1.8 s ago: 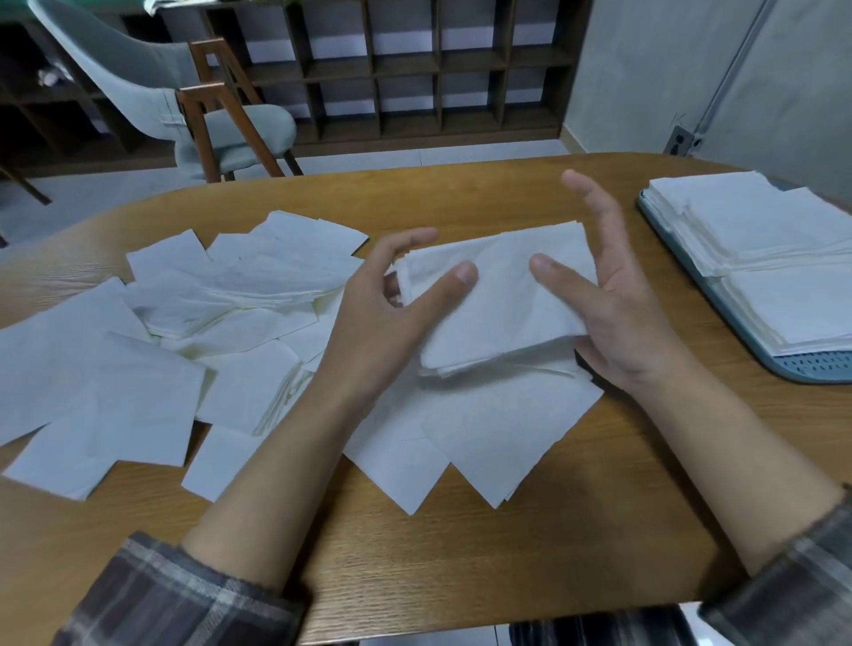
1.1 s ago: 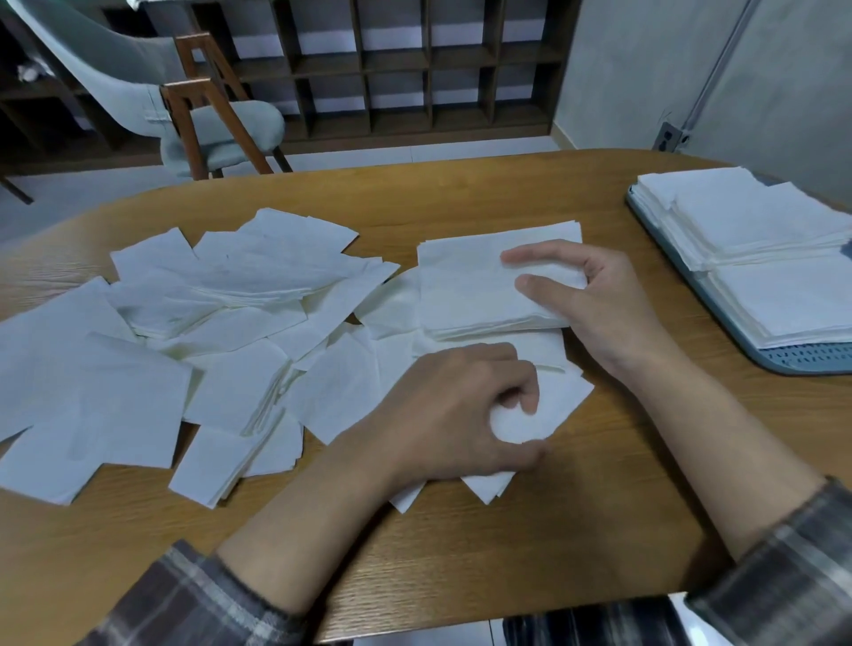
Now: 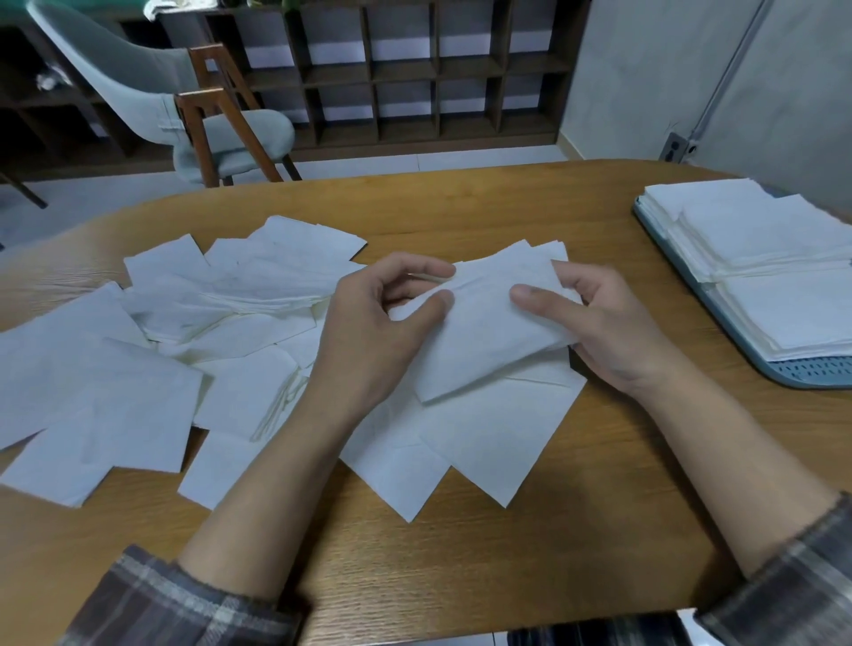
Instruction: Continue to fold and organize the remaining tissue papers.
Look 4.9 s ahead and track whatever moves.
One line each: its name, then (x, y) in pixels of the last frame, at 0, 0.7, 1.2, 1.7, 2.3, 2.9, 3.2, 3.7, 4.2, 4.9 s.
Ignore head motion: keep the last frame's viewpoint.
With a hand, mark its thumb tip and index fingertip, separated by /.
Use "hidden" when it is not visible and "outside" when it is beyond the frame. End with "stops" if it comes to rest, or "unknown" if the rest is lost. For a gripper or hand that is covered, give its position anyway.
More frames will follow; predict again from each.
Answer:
stack of white tissues: (503, 296) (504, 293) (499, 304) (484, 326) (486, 294) (500, 293) (498, 293) (497, 282) (478, 322) (491, 303)
white tissue: (503, 429) (503, 429) (503, 429) (503, 429) (503, 429) (516, 424) (517, 397) (497, 389) (478, 322) hidden
left hand: (445, 297)/(449, 277) (457, 306)/(460, 291) (448, 296)/(450, 297) (453, 290)/(451, 277) (454, 292)/(427, 231) (543, 436)/(534, 422) (518, 424)/(527, 410) (482, 362)/(513, 351) (451, 287)/(442, 261) (554, 459)/(532, 418)
right hand: (520, 291)/(502, 291) (513, 297)/(500, 293) (508, 304)/(494, 298) (494, 308)/(496, 230) (527, 291)/(508, 264) (521, 300)/(508, 279) (521, 301)/(505, 281) (535, 279)/(507, 277) (498, 308)/(484, 293) (526, 289)/(521, 251)

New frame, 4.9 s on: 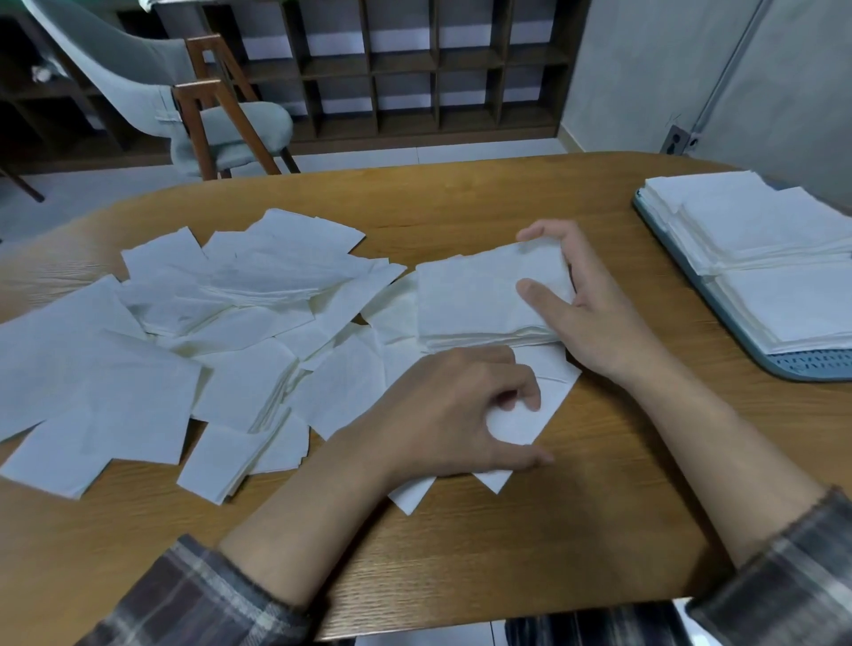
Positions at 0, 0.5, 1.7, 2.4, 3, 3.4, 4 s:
stack of white tissues: (490, 296) (492, 283) (482, 305) (487, 283) (524, 260) (518, 262) (506, 249)
white tissue: (514, 420) (519, 366) (479, 305) hidden hidden hidden hidden
white tissue: hidden hidden (439, 404) (439, 404) (452, 401) (459, 398) (528, 308)
left hand: (551, 452)/(530, 410) (499, 388)/(506, 384) (445, 283)/(422, 244) (468, 293)/(426, 213) (485, 363)/(487, 362) (495, 365)/(496, 360) (472, 297)/(475, 299)
right hand: (525, 282)/(520, 243) (526, 283)/(502, 291) (509, 284)/(513, 209) (517, 294)/(499, 264) (539, 270)/(532, 237) (537, 272)/(526, 240) (557, 246)/(518, 261)

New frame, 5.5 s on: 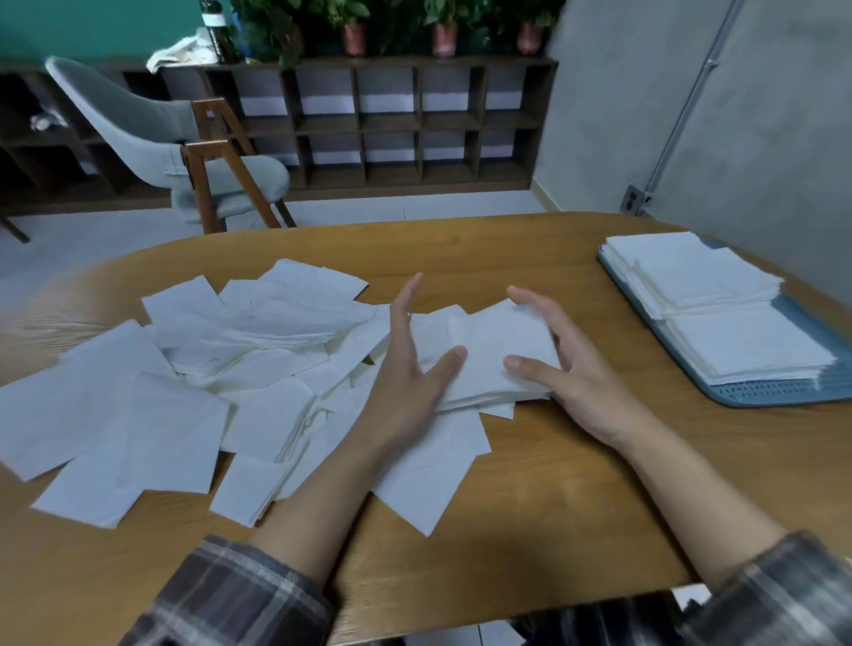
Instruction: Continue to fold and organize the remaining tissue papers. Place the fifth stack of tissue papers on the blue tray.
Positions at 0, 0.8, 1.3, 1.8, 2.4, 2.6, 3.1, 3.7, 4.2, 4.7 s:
stack of white tissues: (490, 353) (546, 369) (744, 326) (772, 321) (742, 327) stops
stack of white tissues: hidden hidden hidden hidden hidden hidden hidden (505, 331) (473, 336) (472, 320)
left hand: (465, 343)/(426, 274) (520, 371)/(530, 342) (703, 340)/(685, 305) (738, 328)/(720, 308) (743, 300)/(721, 264) (732, 325)/(694, 277) (724, 317)/(687, 273) (478, 366)/(468, 328) (425, 356)/(433, 352) (442, 325)/(441, 296)
right hand: (499, 362)/(501, 296) (566, 379)/(563, 336) (774, 334)/(778, 294) (802, 324)/(804, 288) (764, 298)/(758, 247) (735, 308)/(728, 269) (738, 300)/(728, 258) (541, 343)/(526, 305) (493, 364)/(481, 335) (495, 314)/(497, 304)

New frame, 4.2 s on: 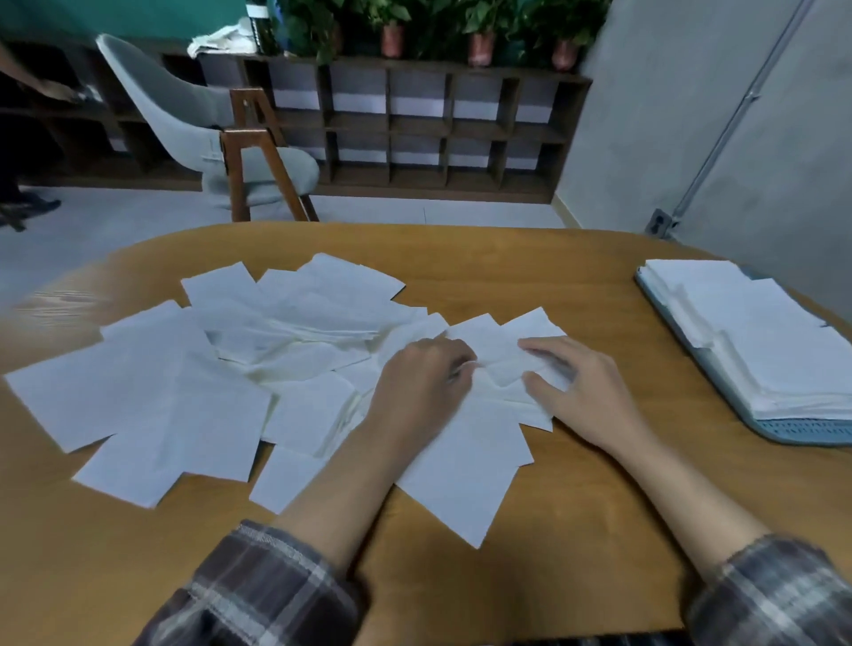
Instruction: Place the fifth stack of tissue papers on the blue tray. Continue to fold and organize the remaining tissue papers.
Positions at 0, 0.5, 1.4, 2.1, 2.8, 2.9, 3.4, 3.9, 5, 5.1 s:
stack of white tissues: (513, 346) (516, 331) (558, 309) (544, 303) (526, 337) (526, 339) (536, 332) (561, 308) (530, 336) (533, 335)
white tissue: hidden hidden (497, 356) (533, 337) (521, 344) (521, 346) hidden hidden hidden hidden
left hand: (464, 362)/(471, 359) (487, 333)/(489, 305) (504, 368)/(504, 360) (486, 304)/(492, 317) (509, 316)/(498, 320) (507, 312)/(494, 321) (517, 337)/(497, 300) (510, 359)/(511, 361) (490, 307)/(484, 295) (502, 307)/(483, 284)
right hand: (529, 376)/(519, 347) (540, 327)/(541, 317) (575, 318)/(567, 295) (569, 314)/(546, 312) (544, 325)/(536, 320) (545, 325)/(538, 314) (551, 334)/(544, 317) (581, 319)/(566, 290) (549, 324)/(538, 319) (552, 322)/(544, 304)

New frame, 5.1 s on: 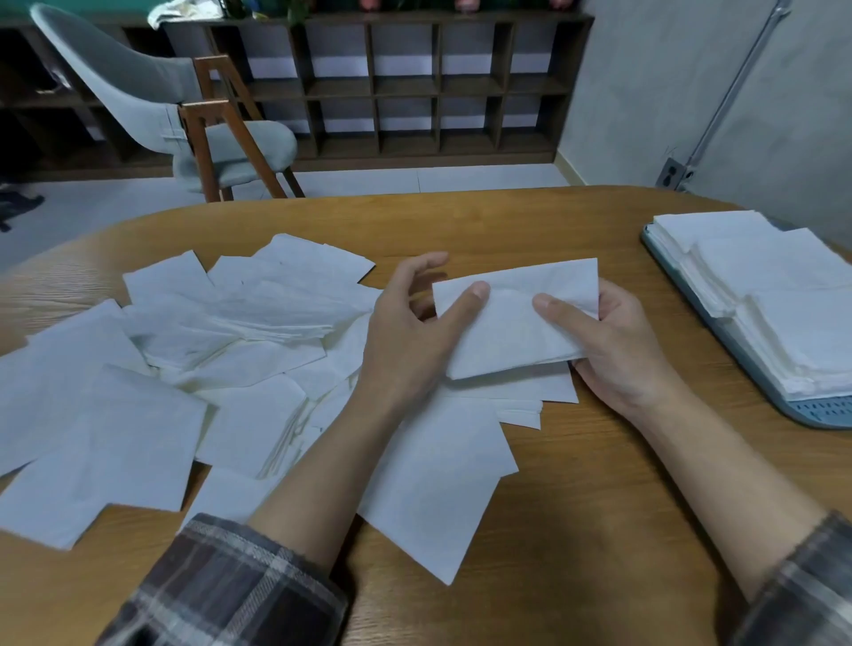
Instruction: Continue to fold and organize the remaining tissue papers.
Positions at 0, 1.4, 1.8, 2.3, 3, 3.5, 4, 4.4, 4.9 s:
stack of white tissues: (516, 317) (530, 285) (505, 332) (508, 322) (531, 311) (521, 296) (496, 337) (502, 323) (526, 310)
white tissue: (532, 386) (514, 339) (506, 332) hidden hidden hidden hidden hidden hidden
white tissue: hidden (462, 429) (462, 429) (462, 429) (475, 416) (494, 352) (496, 338) hidden hidden
white tissue: (433, 512) (433, 512) (433, 512) (433, 512) (433, 512) (433, 512) (433, 512) (433, 512) (472, 490)
left hand: (477, 286)/(454, 259) (483, 305)/(481, 284) (481, 295)/(470, 281) (484, 306)/(462, 261) (497, 406)/(490, 386) (492, 320)/(475, 298) (480, 303)/(461, 276) (478, 314)/(456, 264) (496, 454)/(496, 428)
right hand: (539, 300)/(531, 278) (534, 309)/(528, 303) (522, 321)/(528, 255) (521, 328)/(512, 310) (545, 319)/(528, 303) (523, 317)/(512, 314) (508, 328)/(529, 242) (523, 328)/(508, 312) (547, 315)/(527, 296)

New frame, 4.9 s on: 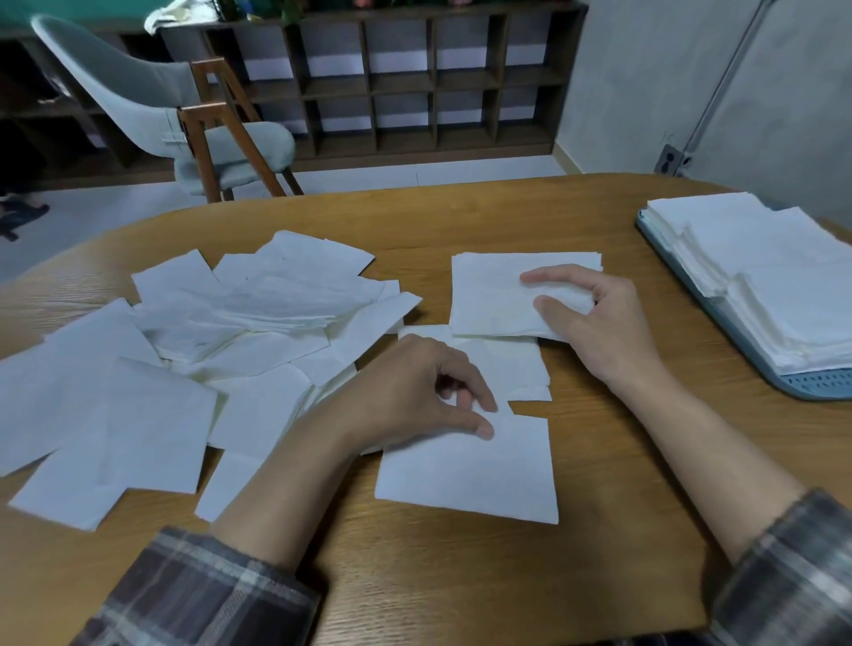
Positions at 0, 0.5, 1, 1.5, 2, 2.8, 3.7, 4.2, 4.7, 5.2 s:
stack of white tissues: (522, 294) (501, 309) (476, 353) (493, 319) (502, 308) (510, 320) (502, 300) (532, 274) (516, 288) (487, 316)
white tissue: (471, 464) (469, 375) (469, 370) (493, 319) hidden hidden hidden hidden hidden hidden
white tissue: hidden (405, 428) (405, 428) (405, 428) (405, 428) (464, 350) hidden hidden hidden hidden
white tissue: hidden hidden hidden hidden hidden (516, 391) (516, 391) (490, 376) (497, 392) (465, 336)
white tissue: hidden hidden hidden hidden hidden hidden hidden (505, 407) (508, 426) (508, 426)
left hand: (495, 431)/(495, 407) (470, 328)/(461, 318) (473, 328)/(457, 302) (460, 302)/(436, 255) (466, 372)/(451, 323) (461, 332)/(451, 296) (462, 323)/(428, 254) (465, 356)/(468, 345) (477, 349)/(495, 328) (448, 298)/(451, 297)
right hand: (542, 299)/(522, 281) (495, 319)/(487, 328) (480, 348)/(476, 273) (512, 309)/(527, 262) (526, 312)/(506, 303) (503, 322)/(488, 311) (522, 305)/(507, 284) (553, 282)/(538, 256) (538, 291)/(521, 273) (497, 317)/(485, 303)

